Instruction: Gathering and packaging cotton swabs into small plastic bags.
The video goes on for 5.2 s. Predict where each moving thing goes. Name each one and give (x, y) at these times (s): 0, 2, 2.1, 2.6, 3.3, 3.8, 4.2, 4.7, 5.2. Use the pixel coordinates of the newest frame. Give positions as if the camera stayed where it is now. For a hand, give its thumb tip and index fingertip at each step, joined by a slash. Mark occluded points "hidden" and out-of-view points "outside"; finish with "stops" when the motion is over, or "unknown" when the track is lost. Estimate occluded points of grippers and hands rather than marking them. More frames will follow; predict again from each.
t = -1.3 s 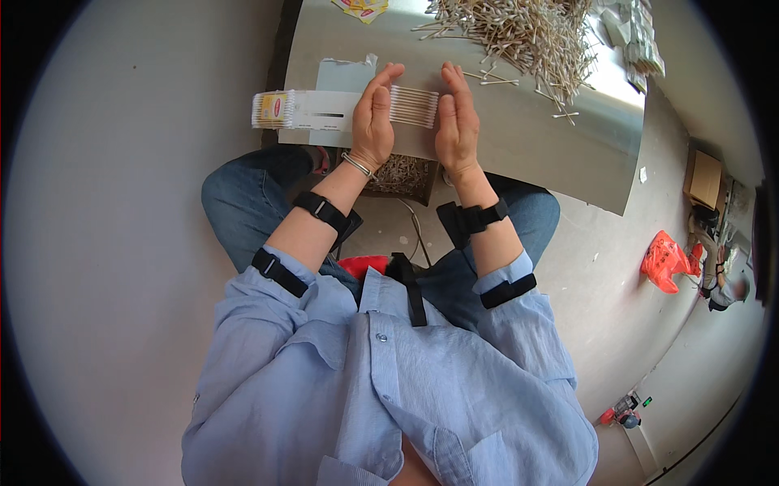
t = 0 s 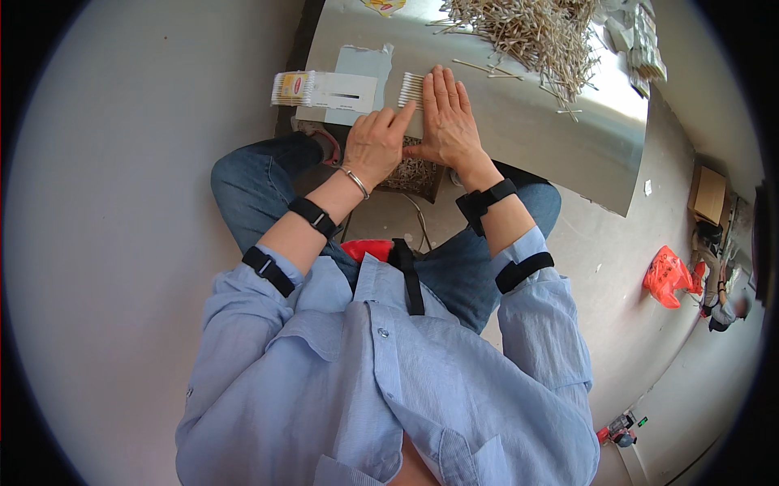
single cotton swab: (472, 66) (472, 66) (472, 66) (472, 66) (472, 66) (472, 66) (465, 64) (505, 72) (507, 72)
left hand: (402, 131)/(412, 106) (409, 125)/(419, 85) (408, 124)/(419, 86) (409, 122)/(414, 81) (407, 93)/(406, 72) (417, 83)/(409, 79) stops
right hand: (407, 150)/(430, 76) (422, 131)/(430, 78) (422, 131)/(430, 78) (421, 133)/(430, 77) (407, 141)/(429, 78) (410, 141)/(429, 85) (465, 72)/(464, 68) (491, 71)/(499, 76) (491, 86)/(497, 87)

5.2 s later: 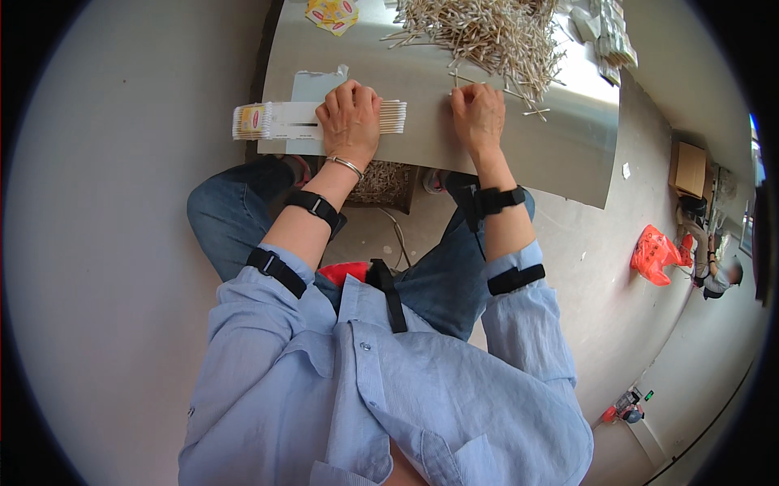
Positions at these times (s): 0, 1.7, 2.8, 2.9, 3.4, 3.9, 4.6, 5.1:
row of cotton swabs: (383, 117) (379, 119) (369, 125) (369, 125) (368, 123) (370, 123) (378, 127) (380, 125)
left hand: (380, 102)/(369, 97) (353, 103)/(357, 79) (343, 101)/(362, 89) (343, 99)/(364, 88) (359, 100)/(369, 93) (368, 108)/(360, 103) stops
right hand: (453, 93)/(459, 93) (419, 102)/(400, 79) (357, 163)/(377, 111) (356, 161)/(377, 110) (359, 157)/(376, 110) unknown

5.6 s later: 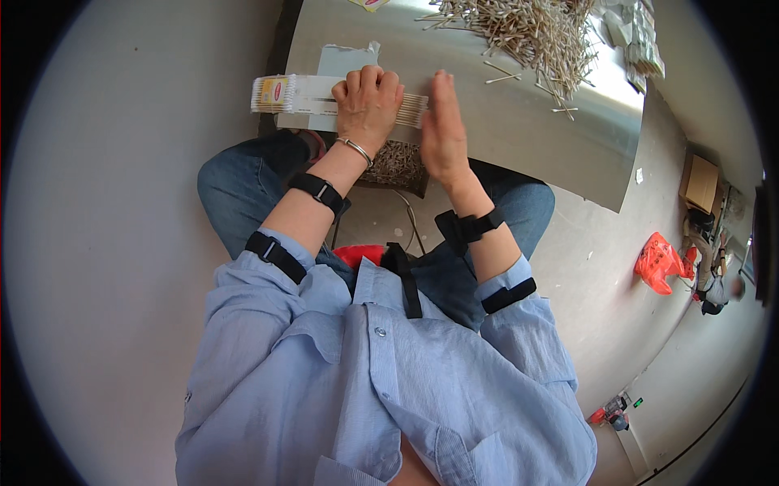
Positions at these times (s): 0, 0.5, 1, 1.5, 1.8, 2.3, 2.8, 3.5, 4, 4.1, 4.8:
row of cotton swabs: (407, 109) (397, 106) (396, 106) (393, 107) (392, 105) (365, 96) (354, 97) (347, 99) (342, 101) (343, 101) (345, 95)
left hand: (399, 91)/(391, 85) (361, 82)/(368, 62) (377, 93)/(383, 63) (365, 87)/(379, 62) (361, 82)/(378, 60) (339, 72)/(350, 52) (321, 72)/(341, 49) (232, 71)/(241, 69) (263, 77)/(276, 89) stops
right hand: (416, 119)/(432, 78) (380, 145)/(406, 92) unknown

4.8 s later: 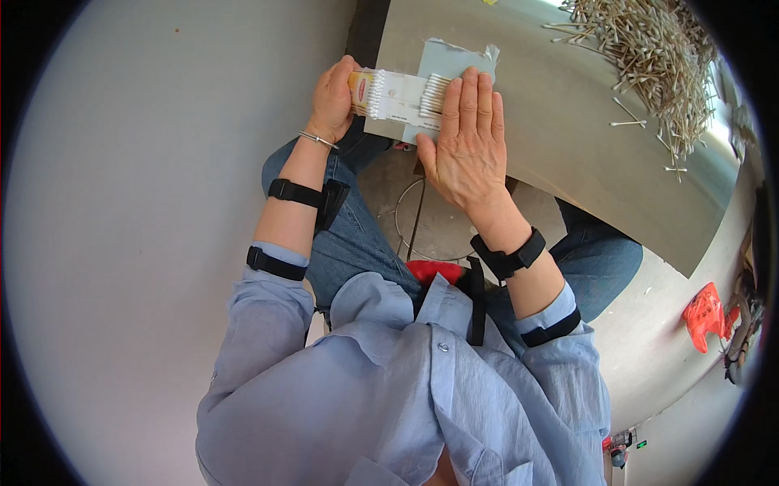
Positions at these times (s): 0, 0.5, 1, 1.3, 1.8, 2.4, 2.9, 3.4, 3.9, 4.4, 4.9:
row of cotton swabs: (443, 98) (421, 97) (399, 96) (394, 96) (395, 98) (398, 100) (384, 97) (371, 95) (372, 97) (380, 97) (379, 99)
left hand: (346, 57)/(361, 73) (347, 60)/(363, 77) (350, 55)/(369, 71) (356, 59)/(376, 72) (347, 59)/(368, 70) (350, 57)/(368, 71) (347, 58)/(368, 72) (341, 59)/(373, 73) (356, 60)/(377, 71) (355, 59)/(377, 73) (354, 61)/(368, 75)

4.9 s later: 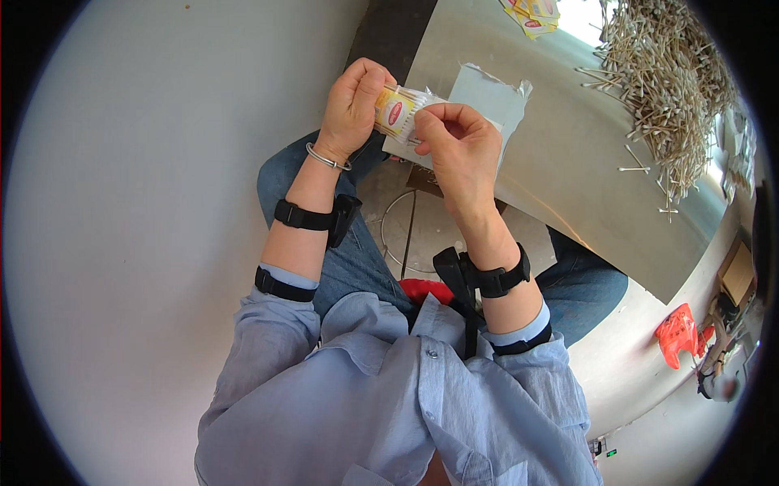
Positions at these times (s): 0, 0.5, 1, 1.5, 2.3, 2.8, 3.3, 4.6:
small plastic bag with yellow label: (394, 112) (398, 113) (400, 113) (401, 112) (397, 108) (380, 99) (369, 96) (398, 108)
row of cotton swabs: (397, 113) (400, 114) (402, 114) (404, 112) (400, 109) (383, 100) (372, 97) (401, 109)
single cotton swab: hidden hidden hidden hidden (418, 117) (485, 217) hidden hidden
single cotton swab: (633, 169) (633, 169) (633, 169) (633, 169) (633, 169) (633, 169) (633, 169) (439, 119)
left hand: (378, 69)/(388, 85) (381, 72)/(388, 84) (385, 72)/(391, 85) (384, 71)/(393, 83) (379, 69)/(388, 83) (365, 63)/(376, 79) (347, 60)/(361, 75) (380, 68)/(387, 83)
right hand: (421, 115)/(423, 118) (425, 114)/(425, 118) (427, 111)/(427, 114) (429, 110)/(428, 112) (434, 109)/(434, 115) (510, 233)/(509, 233) (603, 174)/(605, 180) (469, 130)/(473, 129)

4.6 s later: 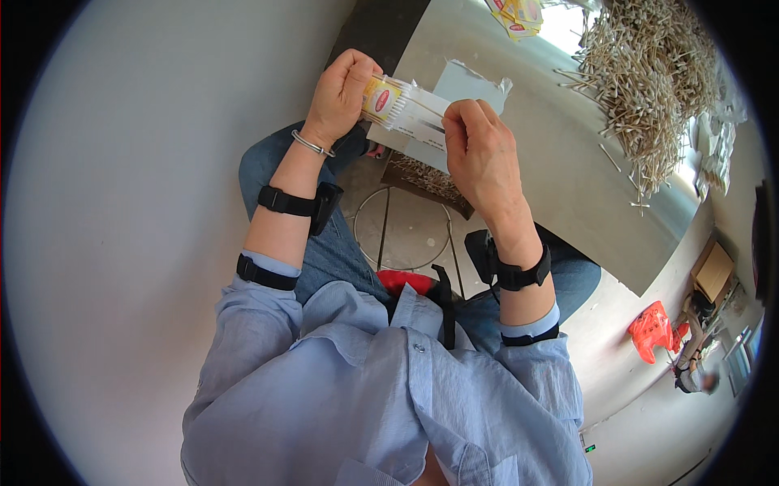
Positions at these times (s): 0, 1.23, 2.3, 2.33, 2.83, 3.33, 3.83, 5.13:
row of cotton swabs: (386, 101) (386, 101) (387, 101) (387, 101) (387, 102) (388, 102) (383, 93) (372, 92)
single cotton swab: (425, 107) (402, 90) (391, 90) (391, 90) (390, 91) hidden hidden hidden
left hand: (370, 61)/(374, 76) (369, 62)/(374, 75) (369, 60)/(375, 75) (369, 60)/(375, 75) (369, 60)/(375, 75) (368, 59)/(377, 76) (373, 60)/(377, 73) (393, 89)/(397, 78)
right hand: (451, 121)/(454, 121) (426, 101)/(425, 100) (413, 95)/(417, 94) (414, 95)/(417, 94) (413, 96)/(416, 95) (432, 96)/(450, 49) (378, 99)/(424, 43) (414, 84)/(425, 42)

